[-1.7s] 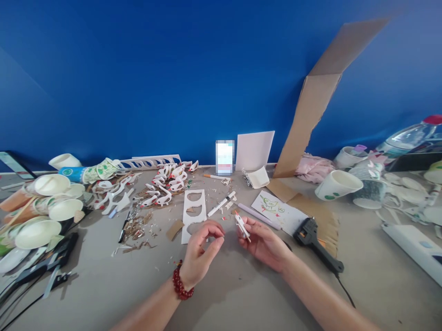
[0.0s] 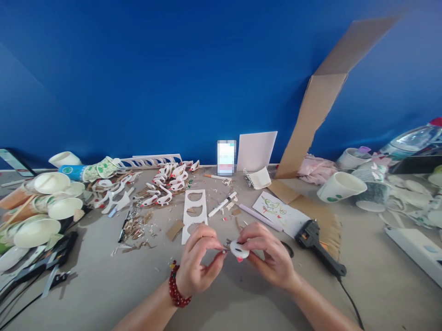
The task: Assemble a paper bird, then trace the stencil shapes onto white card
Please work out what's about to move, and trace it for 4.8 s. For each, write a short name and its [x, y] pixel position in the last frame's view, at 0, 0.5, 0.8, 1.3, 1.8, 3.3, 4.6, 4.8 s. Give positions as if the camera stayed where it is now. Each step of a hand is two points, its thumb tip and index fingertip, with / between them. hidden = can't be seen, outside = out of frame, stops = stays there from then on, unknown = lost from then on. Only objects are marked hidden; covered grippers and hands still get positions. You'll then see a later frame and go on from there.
white paper bird: [239, 250] [239, 251] [239, 251] [238, 232] [238, 230] [236, 231] [230, 244] [231, 244]
left hand: [219, 251]/[222, 250] [218, 249]/[222, 251] [217, 250]/[222, 252] [218, 234]/[220, 239] [223, 236]/[224, 240] [228, 250]/[229, 241] [221, 238]/[220, 236] [221, 239]/[222, 237]
right hand: [247, 251]/[242, 250] [248, 252]/[243, 251] [248, 252]/[243, 251] [242, 233]/[244, 231] [241, 231]/[244, 229] [238, 235]/[243, 234] [235, 236]/[234, 227] [245, 224]/[245, 225]

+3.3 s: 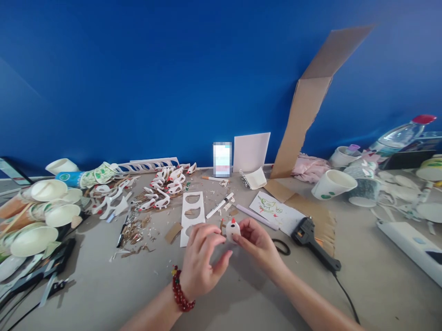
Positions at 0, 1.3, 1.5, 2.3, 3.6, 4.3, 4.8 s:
white paper bird: [233, 231] [227, 244] [229, 244] [228, 253] [228, 253] [229, 247] [230, 242]
black hot glue gun: [310, 238] [310, 238] [310, 238] [310, 238] [311, 243] [345, 235] [244, 222]
left hand: [225, 250]/[226, 240] [219, 238]/[218, 237] [219, 240]/[220, 237] [221, 239]/[224, 231] [218, 238]/[220, 231] [224, 250]/[224, 244] [222, 242]/[228, 240]
right hand: [234, 234]/[239, 234] [232, 236]/[231, 227] [242, 224]/[241, 225] [240, 233]/[238, 239] [304, 233]/[307, 232] [343, 240]/[323, 234] [234, 235]/[238, 228]

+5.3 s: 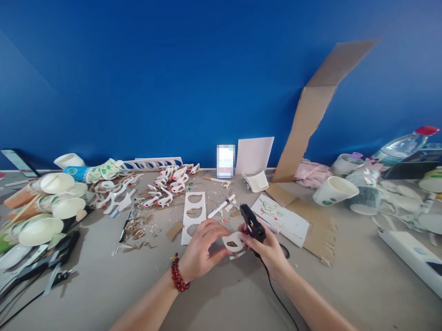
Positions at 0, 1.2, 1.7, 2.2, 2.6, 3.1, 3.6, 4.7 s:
white paper bird: [234, 242] [217, 220] [216, 220] [216, 220] [216, 220] [215, 219] [215, 219] hidden
black hot glue gun: [253, 225] [253, 245] [254, 245] [254, 246] [253, 247] [257, 240] stops
left hand: [231, 252]/[231, 237] [214, 227]/[212, 216] stops
right hand: [241, 233]/[243, 230] [242, 251]/[249, 250] [243, 249]/[247, 245] [243, 251]/[247, 254] [243, 255]/[247, 249] [245, 243]/[248, 249] [246, 242]/[251, 254] [246, 242]/[251, 252]

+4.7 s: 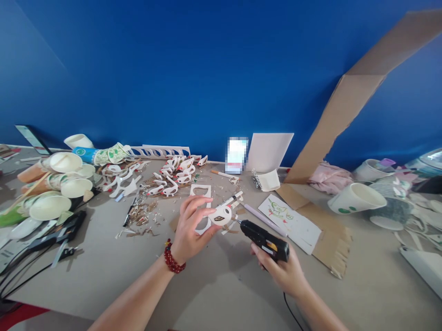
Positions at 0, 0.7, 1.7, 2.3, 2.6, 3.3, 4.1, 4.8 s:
white paper bird: hidden [222, 216] [209, 204] [214, 209] [216, 210] [225, 220] [228, 223] [228, 224]
black hot glue gun: [267, 243] [268, 243] [344, 242] [336, 257] [332, 264] stops
small curved cardboard strip: hidden hidden [230, 232] [230, 232] [227, 234] [238, 240] [238, 234] [235, 236]
right hand: [253, 244]/[257, 254] [253, 244]/[255, 254] [325, 239]/[336, 246] [288, 245]/[283, 240] [240, 236]/[236, 236] [250, 237]/[245, 240] [248, 233]/[253, 227] [245, 234]/[253, 228]

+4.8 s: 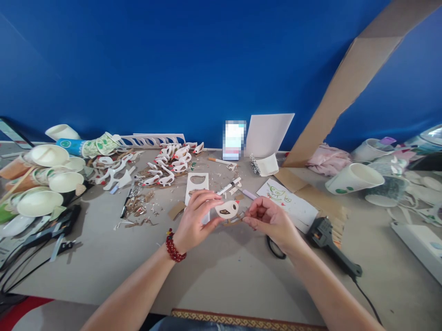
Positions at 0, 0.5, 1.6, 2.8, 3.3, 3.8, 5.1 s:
white paper bird: [227, 210] [228, 211] [229, 212] [244, 209] [239, 213] [237, 212] [234, 215]
small curved cardboard strip: [234, 222] [233, 223] [232, 224] [243, 217] [237, 219] [235, 219] [232, 220]
left hand: [224, 217]/[225, 204] [224, 219]/[226, 205] [224, 220]/[227, 206] [227, 219]/[227, 218] [225, 218]/[226, 216] stops
right hand: [244, 218]/[252, 213] [243, 218]/[253, 214] [243, 217]/[252, 215] [250, 211]/[252, 213] [247, 216]/[250, 220] [244, 218]/[246, 219] [241, 219]/[243, 222]

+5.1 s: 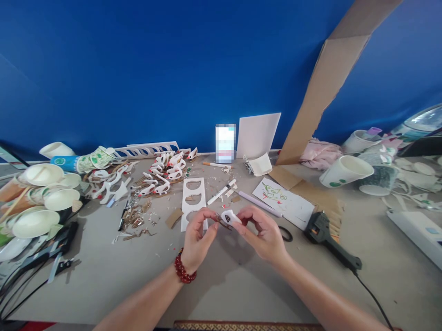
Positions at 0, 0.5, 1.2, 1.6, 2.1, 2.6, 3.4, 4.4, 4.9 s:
left hand: [218, 221]/[219, 221] [217, 221]/[217, 221] [217, 221]/[217, 221] [223, 226]/[224, 226] stops

